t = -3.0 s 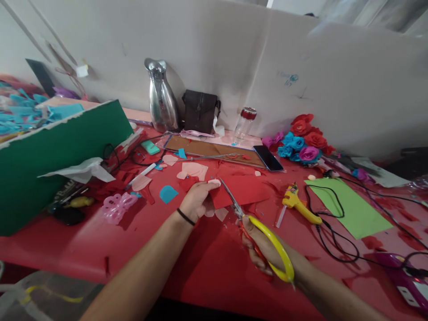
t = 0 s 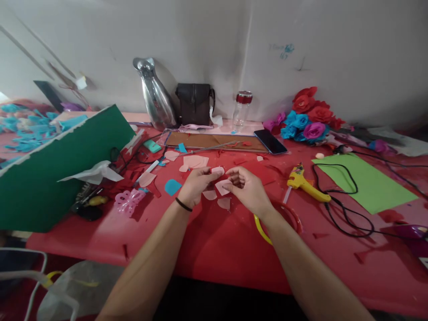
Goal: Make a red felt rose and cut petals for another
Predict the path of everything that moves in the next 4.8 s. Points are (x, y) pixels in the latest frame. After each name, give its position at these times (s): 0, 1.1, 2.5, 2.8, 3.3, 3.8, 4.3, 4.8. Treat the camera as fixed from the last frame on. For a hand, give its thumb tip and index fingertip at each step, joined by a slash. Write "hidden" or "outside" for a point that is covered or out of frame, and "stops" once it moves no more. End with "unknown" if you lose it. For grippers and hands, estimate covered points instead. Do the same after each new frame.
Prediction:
small red felt piece: (226, 170) (146, 154) (219, 170) (220, 171) (221, 169) (220, 163) (216, 165) (213, 166)
small pink petal template: (218, 170) (127, 155) (213, 163) (213, 164) (214, 164) (215, 156) stops
large pink petal template: (223, 187) (206, 193) (227, 174) (227, 175) (228, 173) (224, 169) (216, 173) (210, 173)
medium pink petal template: (210, 194) hidden (225, 177) (226, 178) (226, 178) (226, 174) (236, 177) (238, 199)
left hand: (227, 172)/(224, 174) (137, 149)/(133, 156) (218, 164)/(214, 164) (218, 165)/(215, 165) (223, 174)/(215, 167) (223, 171)/(214, 171) (216, 169)/(213, 171) (211, 167)/(208, 168)
right hand: (223, 184)/(226, 176) (208, 193)/(210, 192) (226, 173)/(232, 174) (225, 173)/(229, 172) (227, 172)/(230, 172) (229, 169)/(230, 171) (234, 190)/(234, 190) (275, 227)/(271, 204)

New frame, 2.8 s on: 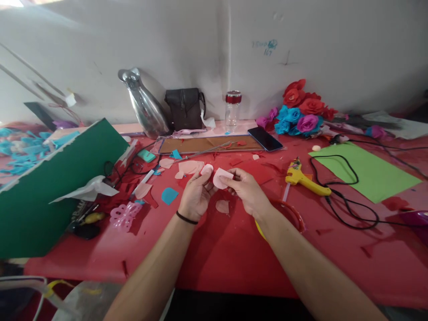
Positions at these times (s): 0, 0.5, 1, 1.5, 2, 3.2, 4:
yellow-handled scissors: (280, 214) (280, 214) (280, 214) (280, 214) (269, 217) (238, 200) (241, 201)
small red felt piece: (215, 175) (216, 173) (214, 168) (210, 169) (207, 171) (207, 167) (209, 171)
small pink petal template: (207, 169) (208, 169) (208, 161) (211, 160) (210, 162) (213, 160) (218, 165)
large pink petal template: (223, 178) (224, 176) (219, 173) (211, 177) (205, 178) stops
medium pink petal template: (220, 183) (220, 182) (220, 178) (231, 180) (237, 203) stops
left hand: (212, 169)/(209, 169) (218, 178)/(210, 172) (218, 175)/(209, 176) (211, 173)/(208, 175) (205, 172)/(203, 173) (207, 170)/(205, 171) (210, 173)/(207, 172)
right hand: (220, 177)/(224, 176) (221, 176)/(225, 175) (223, 173)/(225, 174) (230, 194)/(231, 194) (277, 227)/(271, 203) (232, 200)/(228, 198) (233, 199)/(235, 202)

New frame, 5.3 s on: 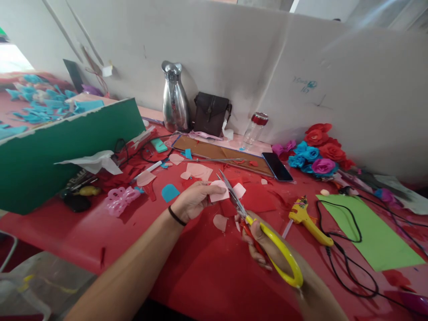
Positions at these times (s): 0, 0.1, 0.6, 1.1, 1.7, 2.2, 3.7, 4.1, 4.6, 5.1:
yellow-handled scissors: (259, 234) (259, 234) (259, 233) (258, 232) (260, 232) (265, 224) (254, 228) stops
small pink petal template: (239, 190) (239, 190) (240, 191) (241, 194) (238, 211) stops
left hand: (227, 191)/(225, 189) (227, 191)/(225, 189) (227, 186)/(225, 186) (224, 182)/(221, 186) (231, 185)/(223, 192) (228, 183)/(221, 189) (227, 190)/(219, 189) (230, 194)/(223, 192) (230, 187)/(226, 188) (227, 185)/(223, 185)
right hand: (248, 220)/(245, 234) (247, 221)/(246, 236) (244, 220)/(241, 232) (245, 217)/(236, 226) (247, 218)/(239, 227) (251, 212)/(244, 211) (240, 230)/(243, 207) (242, 227)/(243, 207) (241, 223)/(236, 211) (241, 225)/(237, 209)

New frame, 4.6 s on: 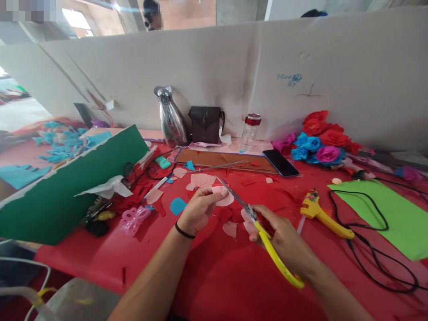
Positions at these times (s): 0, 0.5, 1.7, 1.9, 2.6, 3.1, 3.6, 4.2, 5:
yellow-handled scissors: (261, 230) (262, 230) (264, 231) (263, 231) (268, 231) (267, 217) (266, 223) (268, 237) (268, 237)
small red felt piece: hidden hidden hidden hidden hidden hidden hidden (244, 202) (245, 191)
large pink petal template: (223, 196) (221, 193) (223, 196) (222, 197) (222, 197) (222, 194) (228, 191) (244, 198) (249, 205)
left hand: (230, 193)/(227, 194) (228, 191)/(225, 192) (230, 197)/(225, 199) (230, 197)/(226, 198) (233, 199)/(225, 203) (231, 194)/(228, 198) (232, 195)/(228, 183) (236, 195)/(238, 189) (249, 197)/(238, 185)
right hand: (249, 226)/(243, 215) (249, 228)/(244, 213) (249, 238)/(249, 214) (251, 235)/(249, 213) (254, 232)/(247, 218) (258, 214)/(260, 207) (254, 211)/(255, 204) (256, 197)/(252, 194) (249, 197)/(250, 199)

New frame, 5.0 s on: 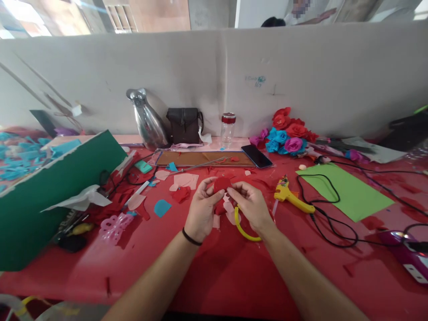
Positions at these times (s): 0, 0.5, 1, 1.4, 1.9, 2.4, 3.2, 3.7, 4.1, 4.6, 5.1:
left hand: (225, 189)/(216, 180) (222, 184)/(217, 184) (221, 186)/(219, 182) (222, 186)/(218, 184) (221, 186)/(215, 178) (228, 189)/(227, 188) (224, 188)/(222, 190) (230, 193)/(229, 194) (222, 186)/(218, 189) (227, 190)/(228, 192) (226, 193)/(229, 194)
right hand: (227, 190)/(229, 191) (230, 189)/(229, 190) (228, 193)/(224, 193) (229, 194)/(227, 194) (230, 191)/(230, 189) (231, 190)/(229, 193) (234, 189)/(236, 191) (231, 193)/(230, 193) (236, 188)/(237, 189) (232, 190)/(233, 191) (231, 193)/(232, 194)

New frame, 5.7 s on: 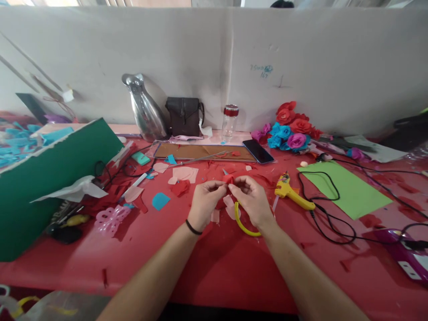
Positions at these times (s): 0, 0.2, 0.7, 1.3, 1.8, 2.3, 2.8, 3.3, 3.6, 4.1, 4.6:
small red felt piece: (229, 180) (229, 183) (230, 180) (232, 178) (225, 180) (170, 189) (204, 196) (197, 179) (198, 176) (197, 177) (220, 188)
small pink petal template: (228, 202) (228, 202) (228, 202) (228, 202) (228, 202) (228, 202) (228, 202) (228, 202) (228, 202) (228, 201) (226, 188)
large pink petal template: (227, 191) (227, 191) (227, 191) (227, 191) (227, 191) (227, 191) (227, 191) (227, 191) (226, 189) (212, 193) hidden
left hand: (230, 187)/(229, 189) (225, 184)/(224, 187) (225, 185)/(228, 186) (229, 186)/(229, 182) (226, 179)/(227, 182) (170, 186)/(164, 191) (208, 205)/(203, 200) (201, 181)/(202, 174) (202, 180)/(201, 170) (204, 179)/(200, 176) (228, 195)/(226, 182)
right hand: (231, 186)/(234, 185) (235, 183)/(235, 185) (235, 181)/(235, 182) (237, 179)/(239, 179) (233, 182)/(235, 180) (231, 184)/(234, 185) (232, 199)/(232, 198) (239, 192)/(234, 191) (235, 193)/(228, 192) (227, 199)/(229, 201) (228, 186)/(229, 188)

